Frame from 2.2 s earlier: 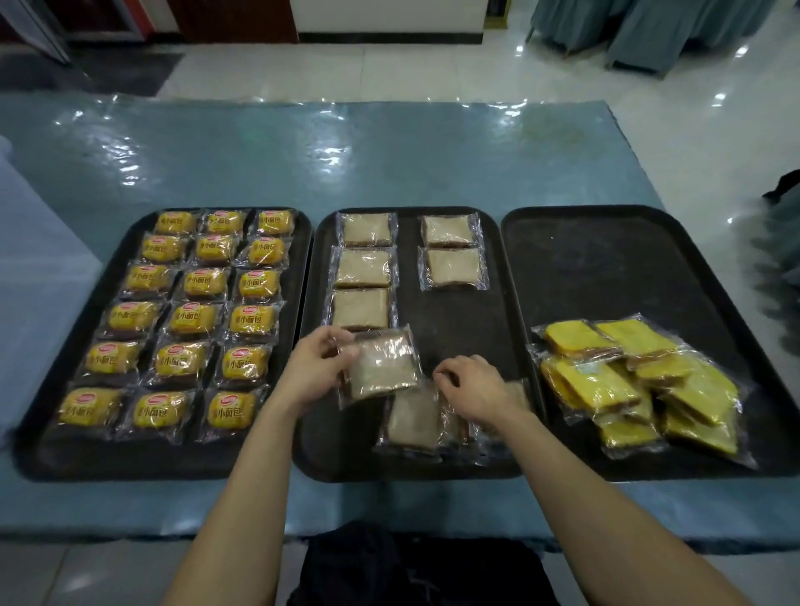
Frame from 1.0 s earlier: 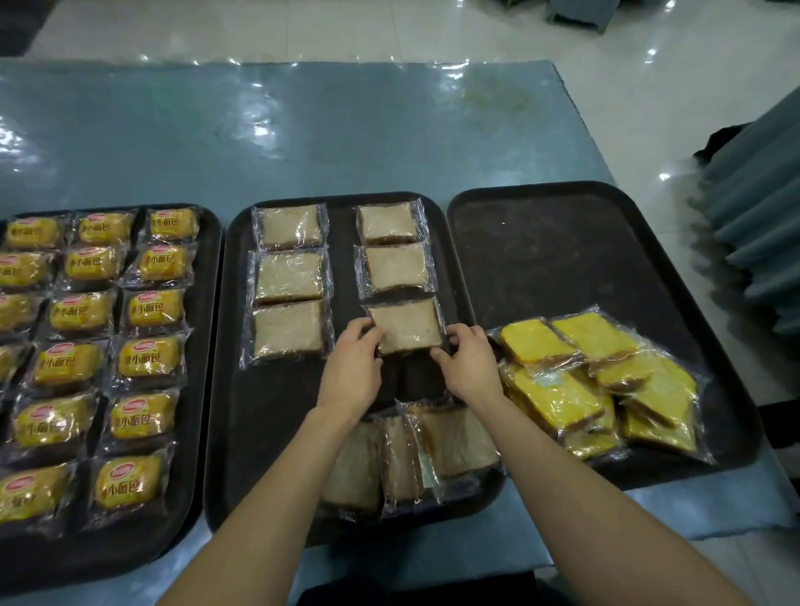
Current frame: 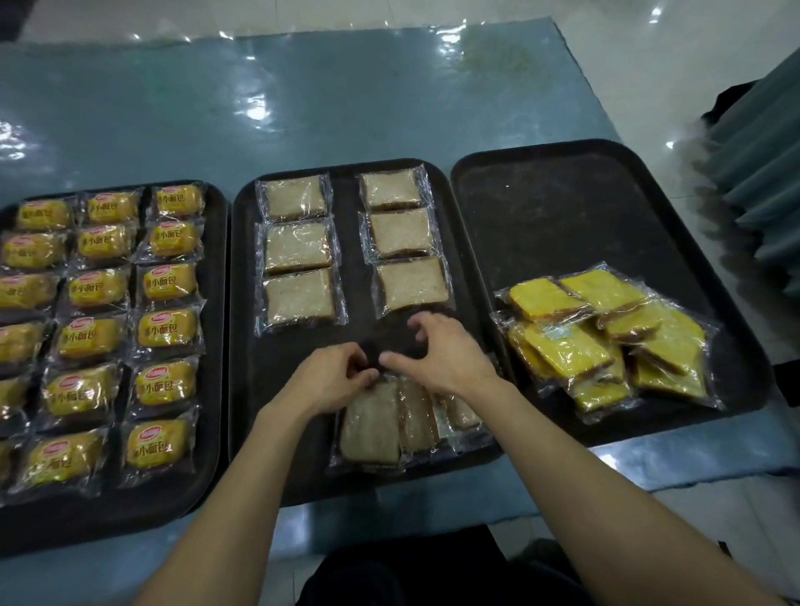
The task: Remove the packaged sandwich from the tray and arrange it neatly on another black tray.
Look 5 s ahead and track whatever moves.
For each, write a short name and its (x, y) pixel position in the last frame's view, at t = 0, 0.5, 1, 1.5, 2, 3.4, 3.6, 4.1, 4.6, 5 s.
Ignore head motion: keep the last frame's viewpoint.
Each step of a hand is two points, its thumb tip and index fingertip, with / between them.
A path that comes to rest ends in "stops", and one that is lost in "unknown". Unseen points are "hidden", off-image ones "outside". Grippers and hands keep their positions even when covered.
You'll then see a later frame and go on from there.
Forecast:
packaged beige sandwich: (371, 424) (313, 374) (296, 367) (296, 359) (298, 358) (303, 363) stops
packaged beige sandwich: (465, 406) (465, 406) (465, 406) (465, 406) (465, 406) (457, 352) (451, 354) (439, 351) (419, 362) (427, 355)
packaged beige sandwich with label: (422, 416) (422, 416) (422, 416) (422, 416) (422, 416) (423, 421) (424, 422) (377, 449) (352, 462) (352, 462)
packaged beige sandwich: hidden hidden hidden hidden hidden (416, 452) (419, 455) (377, 480) (340, 489) (340, 489)
left hand: (375, 373)/(364, 369) (283, 348)/(279, 352) (283, 399)/(273, 357) (280, 387)/(270, 348) (281, 391)/(272, 352) (390, 413)/(373, 423) (396, 418)/(376, 437) (360, 448)/(339, 459) (346, 405)/(319, 392) (398, 388)/(412, 344)
right hand: (384, 357)/(409, 325) (380, 359)/(395, 335) (336, 388)/(345, 352) (335, 379)/(342, 343) (331, 386)/(342, 344) (487, 347)/(483, 332) (478, 326)/(472, 323) (464, 318)/(468, 317) (443, 390)/(458, 340) (449, 376)/(465, 339)

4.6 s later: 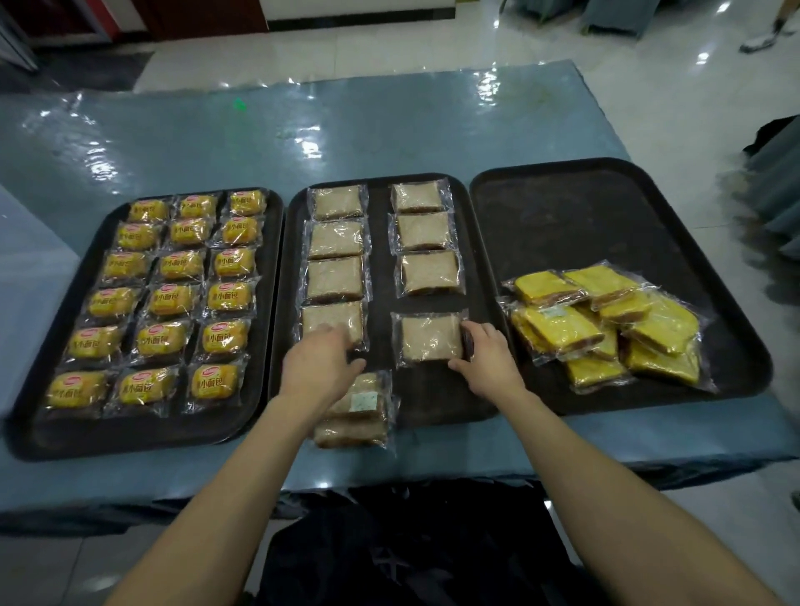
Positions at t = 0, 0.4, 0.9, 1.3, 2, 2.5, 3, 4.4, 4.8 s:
packaged beige sandwich: (430, 336) (437, 331) (437, 320) stops
packaged beige sandwich with label: (359, 397) (359, 397) (359, 397) (359, 397) (348, 395) (276, 357) (291, 354) (444, 381) (448, 378)
left hand: (364, 360)/(343, 347) (410, 357)/(425, 320) (410, 344)/(424, 307) (411, 344)/(418, 308) (349, 442)/(340, 390) (284, 357)/(279, 345) (297, 387)/(292, 349) (404, 370)/(398, 356) (335, 425)/(334, 406)
right hand: (451, 364)/(467, 322) (457, 353)/(474, 322) (458, 343)/(472, 314) (457, 347)/(478, 314) (370, 392)/(380, 380) (351, 346)/(355, 332) (323, 368)/(328, 353) (482, 369)/(493, 373) (378, 413)/(394, 406)

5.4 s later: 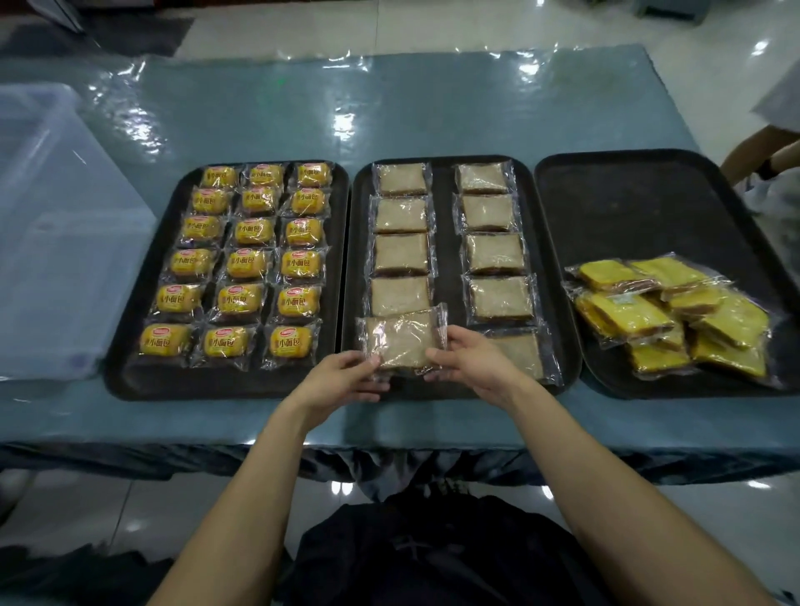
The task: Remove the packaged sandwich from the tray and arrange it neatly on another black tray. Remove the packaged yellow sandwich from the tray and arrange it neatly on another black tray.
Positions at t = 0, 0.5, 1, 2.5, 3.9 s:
left hand: (381, 364)/(378, 364) (363, 345)/(372, 339) (368, 324)/(372, 336) (389, 331)/(380, 303) (606, 272)/(596, 262)
right hand: (428, 356)/(425, 345) (435, 329)/(433, 333) (436, 352)/(441, 341) (425, 321)/(431, 305) (656, 270)/(675, 265)

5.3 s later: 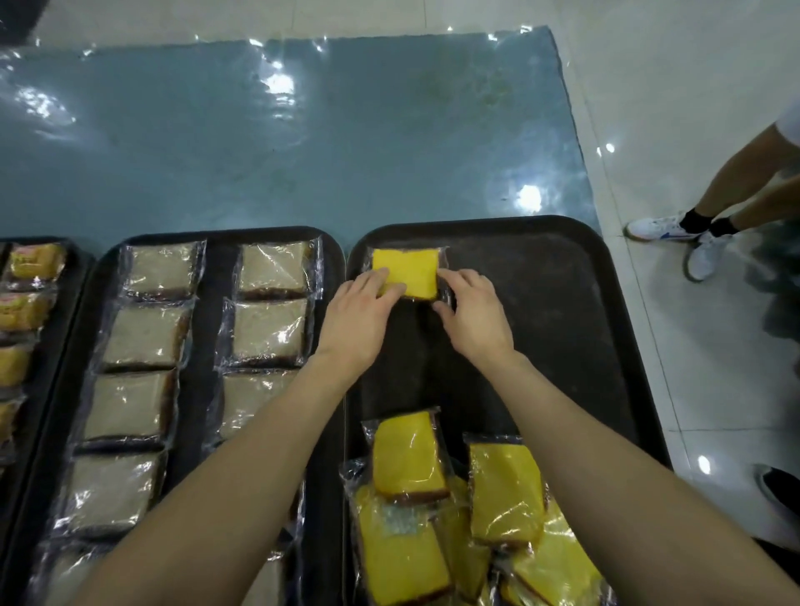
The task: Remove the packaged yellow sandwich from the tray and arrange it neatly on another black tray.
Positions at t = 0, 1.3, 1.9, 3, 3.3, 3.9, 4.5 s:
packaged yellow sandwich: (408, 454) (427, 435) (514, 348) (533, 258) stops
left hand: (378, 307)/(400, 279) (404, 420)/(395, 406) (480, 353)/(466, 345) (462, 298)/(436, 246) (463, 298)/(435, 245) (444, 320)/(417, 275) (386, 410)/(371, 424)
right hand: (440, 303)/(444, 269) (438, 422)/(447, 388) (540, 376)/(544, 361) (503, 294)/(528, 245) (494, 287)/(523, 244) (486, 348)/(497, 302) (483, 352)/(496, 303)

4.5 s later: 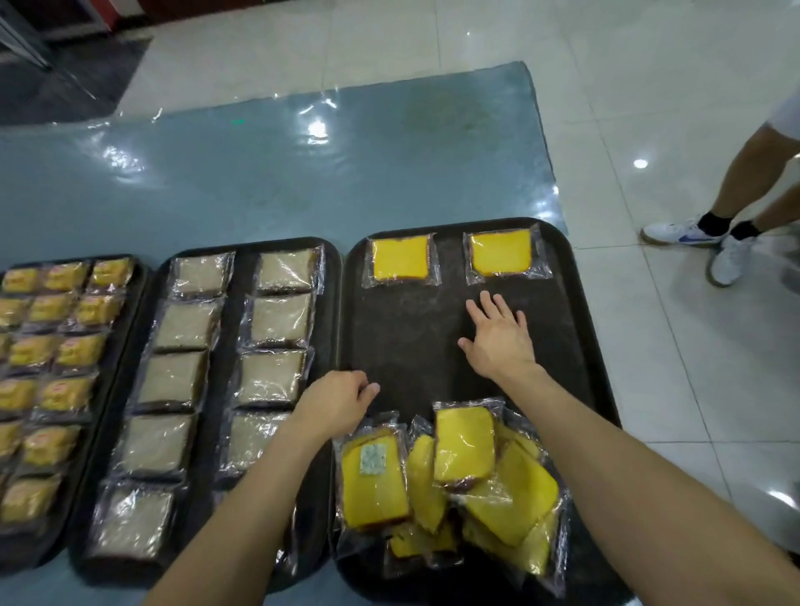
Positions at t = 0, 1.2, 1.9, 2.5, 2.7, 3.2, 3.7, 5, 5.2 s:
packaged yellow sandwich with label: (372, 476) (342, 370) (404, 346) (402, 311) stops
packaged yellow sandwich: (464, 442) (464, 442) (464, 442) (464, 442) (464, 442) (468, 444) (494, 398) (512, 299) (513, 300)
left hand: (374, 384)/(362, 397) (331, 397)/(334, 383) (359, 347)/(366, 348) (369, 342)/(373, 314) (371, 341)/(373, 315) (409, 373)/(414, 351) (456, 410)/(451, 407) (481, 331)/(495, 300) (482, 342)/(493, 303)
right hand: (462, 337)/(473, 295) (413, 384)/(409, 387) (440, 350)/(438, 346) (429, 333)/(440, 301) (428, 333)/(442, 299) (474, 416)/(498, 400) (521, 361)/(522, 364) (535, 328)/(548, 303) (541, 339)/(561, 301)

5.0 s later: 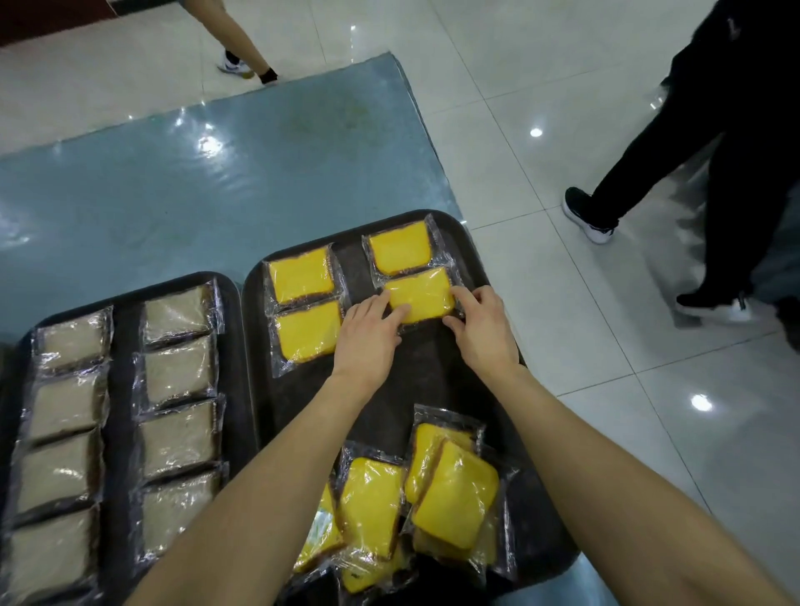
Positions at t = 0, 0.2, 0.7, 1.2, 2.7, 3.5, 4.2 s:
packaged yellow sandwich with label: (318, 527) (318, 527) (318, 527) (318, 542) (246, 517) (320, 467) (322, 390)
left hand: (397, 332)/(405, 298) (400, 344)/(403, 303) (342, 438)/(334, 413) (313, 543)/(290, 464) (234, 498)/(241, 474) (323, 487)/(292, 447) (303, 430)/(298, 394)
right hand: (448, 317)/(455, 291) (455, 328)/(466, 286) (433, 447)/(457, 399) (432, 473)/(464, 410) (282, 508)/(294, 474) (372, 447)/(383, 441) (377, 395)/(378, 391)

